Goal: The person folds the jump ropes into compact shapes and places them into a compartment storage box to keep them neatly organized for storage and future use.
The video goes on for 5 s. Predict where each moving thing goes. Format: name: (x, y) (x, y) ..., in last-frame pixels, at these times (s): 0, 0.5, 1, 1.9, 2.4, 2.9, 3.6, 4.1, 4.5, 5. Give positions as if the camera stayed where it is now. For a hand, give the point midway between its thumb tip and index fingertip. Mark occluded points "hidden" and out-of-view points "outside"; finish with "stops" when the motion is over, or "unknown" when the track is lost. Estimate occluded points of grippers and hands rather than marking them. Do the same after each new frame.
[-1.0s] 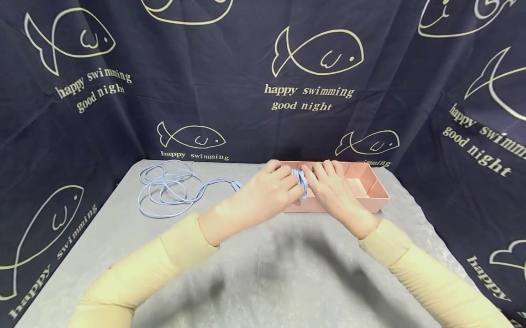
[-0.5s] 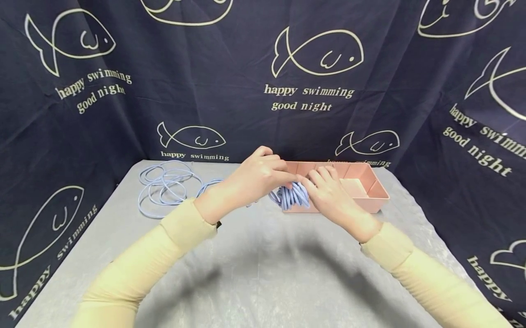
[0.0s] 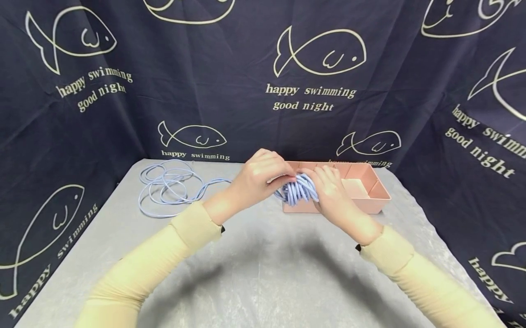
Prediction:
light blue jump rope: (301, 190) (301, 191) (303, 195) (306, 190) (307, 189) (310, 189) (305, 197) (306, 201) (313, 199) (316, 194)
left hand: (300, 177) (298, 186) (301, 186) (299, 178) (293, 174) (291, 183) (286, 194) (285, 201) (273, 212) (294, 183)
right hand: (311, 179) (314, 180) (313, 182) (318, 180) (320, 180) (324, 179) (314, 191) (319, 190) (331, 188) (337, 193)

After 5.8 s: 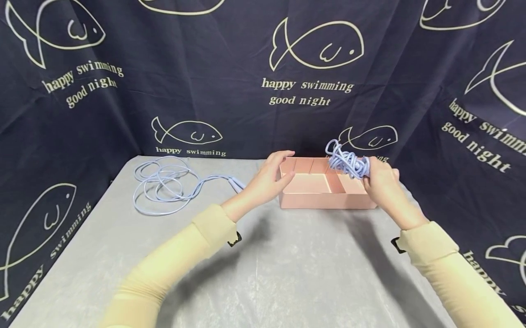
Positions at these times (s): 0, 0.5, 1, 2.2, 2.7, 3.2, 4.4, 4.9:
light blue jump rope: (349, 163) (361, 159) (358, 166) (345, 175) (345, 178) (352, 183) stops
light blue jump rope: (171, 186) (171, 186) (171, 186) (172, 185) (171, 186) (174, 187) (189, 199) (190, 200)
left hand: (299, 163) (276, 167) (257, 180) (254, 191) (256, 188) (262, 181) (284, 186) (278, 187)
right hand: (373, 170) (384, 171) (377, 180) (361, 182) (361, 171) (341, 161) (294, 191) (301, 191)

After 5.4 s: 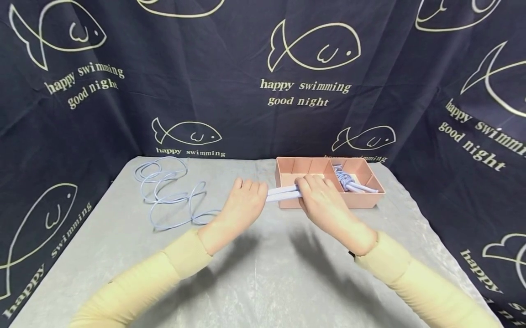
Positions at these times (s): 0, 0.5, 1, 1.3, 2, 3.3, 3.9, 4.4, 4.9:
light blue jump rope: (192, 200) (194, 200) (197, 202) (199, 201) (211, 201) (283, 189) (282, 194) (283, 196) (290, 183)
left hand: (266, 192) (273, 191) (276, 188) (279, 186) (267, 205) (283, 207) (278, 177) (278, 178) (274, 192)
right hand: (305, 189) (296, 188) (302, 186) (306, 184) (332, 164) (322, 176) (298, 181) (303, 183) (318, 170)

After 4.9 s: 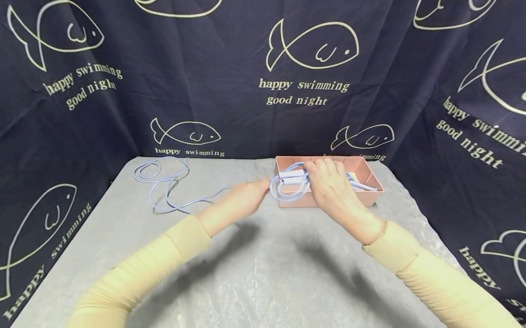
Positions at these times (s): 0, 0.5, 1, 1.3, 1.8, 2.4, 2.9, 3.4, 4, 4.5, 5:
light blue jump rope: (289, 182) (293, 177) (293, 189) (278, 194) (279, 192) (293, 160) (287, 177) (273, 204) (275, 187) (292, 158) (287, 175)
left hand: (273, 191) (286, 212) (289, 180) (275, 166) (274, 179) (283, 200) (281, 186) (268, 159) (268, 171) (276, 183) (284, 184)
right hand: (316, 168) (321, 161) (307, 175) (300, 181) (298, 185) (316, 154) (308, 169) (291, 192) (294, 181) (310, 157) (308, 170)

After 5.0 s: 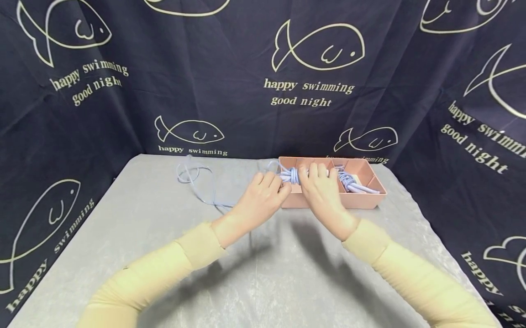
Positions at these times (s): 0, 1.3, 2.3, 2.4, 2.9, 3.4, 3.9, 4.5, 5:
light blue jump rope: (291, 176) (281, 201) (286, 173) (285, 176) (274, 205) (284, 207) (300, 169) (300, 170) (279, 204)
left hand: (287, 184) (268, 168) (287, 187) (289, 183) (277, 162) (261, 160) (277, 190) (290, 198) (281, 173)
right hand: (311, 171) (298, 192) (306, 167) (301, 172) (290, 191) (299, 194) (309, 166) (320, 169) (299, 195)

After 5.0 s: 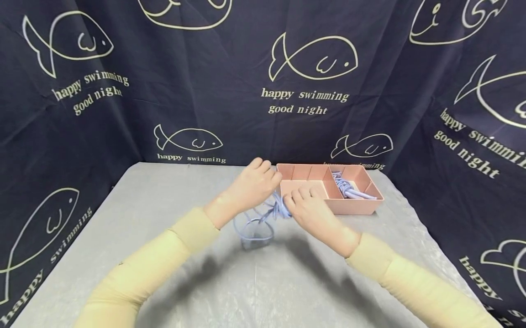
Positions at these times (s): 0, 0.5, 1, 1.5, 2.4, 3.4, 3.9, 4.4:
light blue jump rope: (277, 210) (271, 222) (277, 195) (296, 173) (280, 215) (287, 197) (294, 173) (292, 185)
left hand: (279, 178) (270, 177) (271, 185) (276, 198) (284, 181) (275, 193) (284, 197) (285, 193)
right hand: (296, 200) (287, 211) (289, 199) (311, 174) (297, 201) (295, 193) (312, 170) unknown

